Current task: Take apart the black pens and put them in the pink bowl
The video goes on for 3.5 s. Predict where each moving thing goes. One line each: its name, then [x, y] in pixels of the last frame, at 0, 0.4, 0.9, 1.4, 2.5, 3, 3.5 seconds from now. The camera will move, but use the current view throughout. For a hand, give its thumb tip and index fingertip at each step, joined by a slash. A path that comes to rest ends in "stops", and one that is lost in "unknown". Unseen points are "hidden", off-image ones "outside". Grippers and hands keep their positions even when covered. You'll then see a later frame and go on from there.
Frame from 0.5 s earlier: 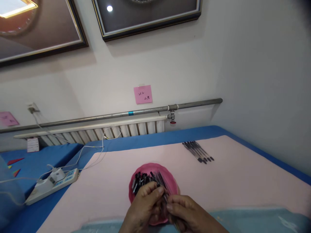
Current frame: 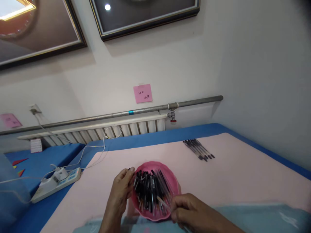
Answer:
black pen with clear barrel: [174, 212] [181, 203] [175, 210] [178, 199] [179, 184] hidden hidden
thin pen ink refill: hidden [152, 171] [127, 173] hidden hidden hidden hidden
left hand: [134, 166]/[129, 176] [140, 175]/[136, 179] [133, 167]/[130, 178] [158, 186]/[154, 195] [180, 196]/[180, 211] unknown
right hand: [177, 219]/[176, 222] [179, 201]/[180, 205] [176, 212]/[176, 214] [171, 186]/[176, 193] [181, 173]/[179, 174] unknown

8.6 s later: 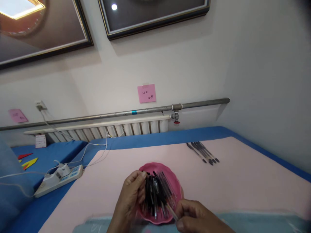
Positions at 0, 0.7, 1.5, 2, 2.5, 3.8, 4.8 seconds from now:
black pen with clear barrel: hidden [177, 211] [177, 210] [172, 220] [184, 195] [185, 192] [162, 195]
left hand: [148, 172]/[146, 181] [151, 177]/[151, 181] [159, 179]/[158, 190] [147, 170]/[144, 180] [161, 188]/[157, 198] [187, 206]/[184, 216] [146, 183]/[146, 185]

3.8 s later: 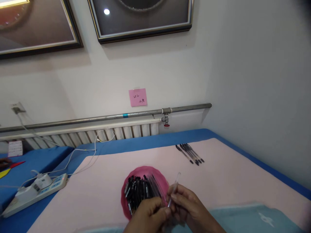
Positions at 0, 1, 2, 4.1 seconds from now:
black pen with clear barrel: [173, 193] [152, 198] hidden hidden
black pen with clear barrel: [184, 154] [184, 154] [174, 175] [155, 211]
left hand: [174, 207]/[172, 217] [136, 188]/[136, 190] [148, 191]/[149, 195] [145, 179]/[148, 187]
right hand: [170, 192]/[170, 195] [187, 166]/[182, 163] [180, 179]/[177, 178] unknown

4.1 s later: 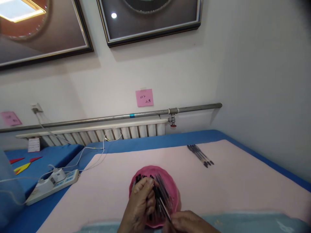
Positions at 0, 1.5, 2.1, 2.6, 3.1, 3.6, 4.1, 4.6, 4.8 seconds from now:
black pen with clear barrel: [164, 208] hidden [188, 205] [177, 214] [180, 199] [183, 198] [183, 200] [175, 208] [174, 210]
thin pen ink refill: hidden hidden [158, 170] [147, 181] [147, 181] hidden hidden hidden hidden
left hand: [153, 178]/[156, 186] [149, 175]/[148, 185] [131, 169]/[130, 180] [150, 176]/[154, 186] [152, 187]/[149, 197] [143, 183]/[141, 188] [144, 190]/[142, 189] [165, 186]/[168, 189] [159, 181]/[159, 187]

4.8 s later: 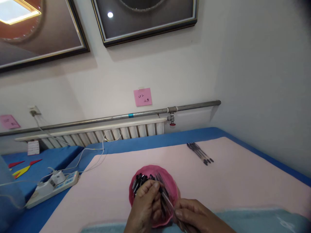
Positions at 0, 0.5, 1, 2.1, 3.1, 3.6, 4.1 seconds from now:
black pen with clear barrel: [173, 209] [178, 203] [183, 192] [184, 189] [171, 181] hidden hidden
black pen with clear barrel: [197, 155] [197, 155] [197, 155] [197, 155] [197, 155] [194, 150] [181, 160]
left hand: [158, 180]/[158, 186] [151, 183]/[151, 188] [182, 206]/[184, 220] [180, 198]/[184, 214] [147, 187]/[146, 194] [146, 186]/[148, 193] [151, 178]/[152, 180]
right hand: [174, 210]/[181, 224] [177, 199]/[178, 204] [180, 190]/[184, 197] [182, 188]/[181, 191] [168, 179]/[169, 181] [195, 158]/[192, 157] [185, 165]/[181, 162]

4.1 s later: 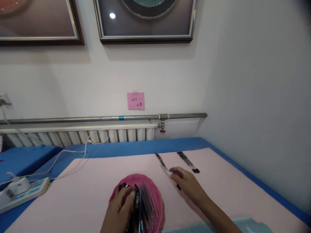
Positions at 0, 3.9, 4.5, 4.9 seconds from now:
black pen with clear barrel: [168, 172] hidden [150, 230] outside
left hand: [135, 190]/[136, 192] [122, 183]/[117, 195] [147, 200]/[150, 209] [116, 181]/[117, 187]

